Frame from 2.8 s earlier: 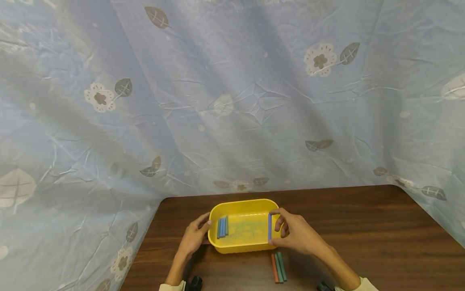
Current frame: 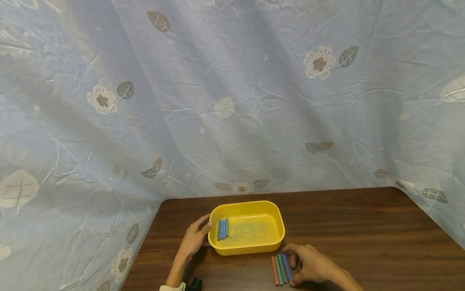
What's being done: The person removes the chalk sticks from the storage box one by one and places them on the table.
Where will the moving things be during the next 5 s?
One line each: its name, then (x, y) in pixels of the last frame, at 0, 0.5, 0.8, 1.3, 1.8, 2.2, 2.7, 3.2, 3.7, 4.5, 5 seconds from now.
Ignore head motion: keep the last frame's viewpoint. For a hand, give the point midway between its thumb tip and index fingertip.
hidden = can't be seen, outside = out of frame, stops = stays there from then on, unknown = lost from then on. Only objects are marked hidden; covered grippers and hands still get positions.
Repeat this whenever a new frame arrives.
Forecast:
right hand: (285, 267) (283, 267) (282, 263) (277, 257) (262, 240) (249, 234) (242, 228) (238, 227) (230, 227) (225, 228) (224, 227)

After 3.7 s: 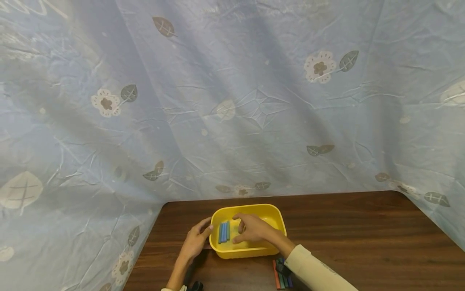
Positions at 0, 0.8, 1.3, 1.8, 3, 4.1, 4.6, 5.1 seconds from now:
light green chalk stick: (229, 230) (229, 230) (228, 231) (230, 231) (239, 231) (262, 242) (277, 246) (286, 254)
right hand: (232, 229) (226, 230) (225, 230) (227, 230) (236, 231) (258, 242) (273, 245) (282, 251)

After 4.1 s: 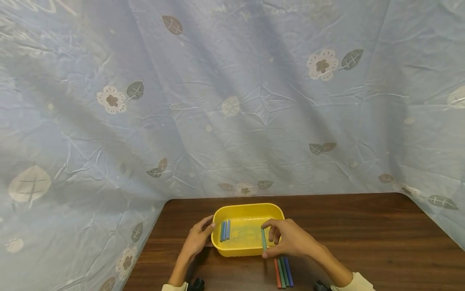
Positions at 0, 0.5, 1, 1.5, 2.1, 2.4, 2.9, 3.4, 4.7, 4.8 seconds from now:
light green chalk stick: (264, 240) (278, 245) (287, 252) (293, 262) (295, 268) (294, 269) stops
right hand: (260, 240) (275, 243) (284, 249) (291, 260) (292, 266) (291, 267) (290, 269) (288, 267) (252, 236) (251, 236)

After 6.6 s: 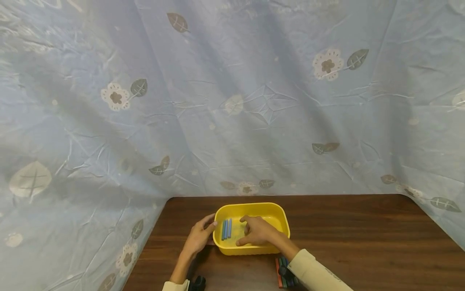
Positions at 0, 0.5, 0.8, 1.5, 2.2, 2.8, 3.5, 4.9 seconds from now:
light blue chalk stick: (230, 229) (230, 229) (230, 229) (231, 228) (234, 229) (255, 227) (288, 242) (300, 268)
right hand: (237, 231) (234, 231) (230, 231) (229, 229) (231, 229) (252, 224) (284, 240) (294, 268)

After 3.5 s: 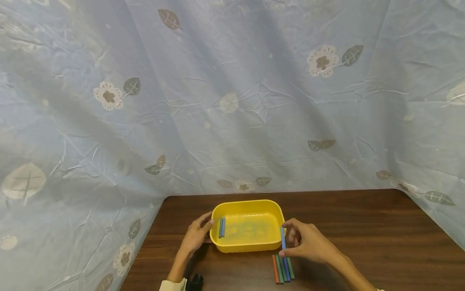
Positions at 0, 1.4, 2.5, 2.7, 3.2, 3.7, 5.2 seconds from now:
light blue chalk stick: (283, 240) (295, 266) stops
right hand: (280, 238) (290, 265) (289, 255) (286, 250) (269, 240) (256, 229) (232, 221)

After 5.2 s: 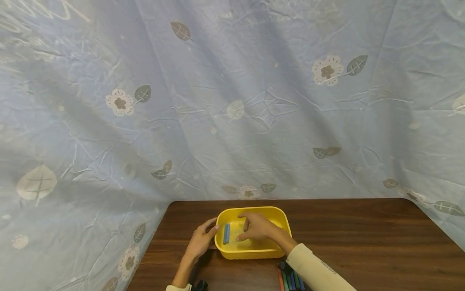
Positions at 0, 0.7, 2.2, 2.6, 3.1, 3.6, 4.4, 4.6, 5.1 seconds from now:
light blue chalk stick: (228, 234) (228, 234) (248, 225) (260, 229) (271, 234) (281, 240) (298, 254) (301, 261) (304, 273)
right hand: (236, 227) (230, 229) (247, 224) (258, 227) (269, 231) (280, 238) (297, 252) (300, 258) (303, 270)

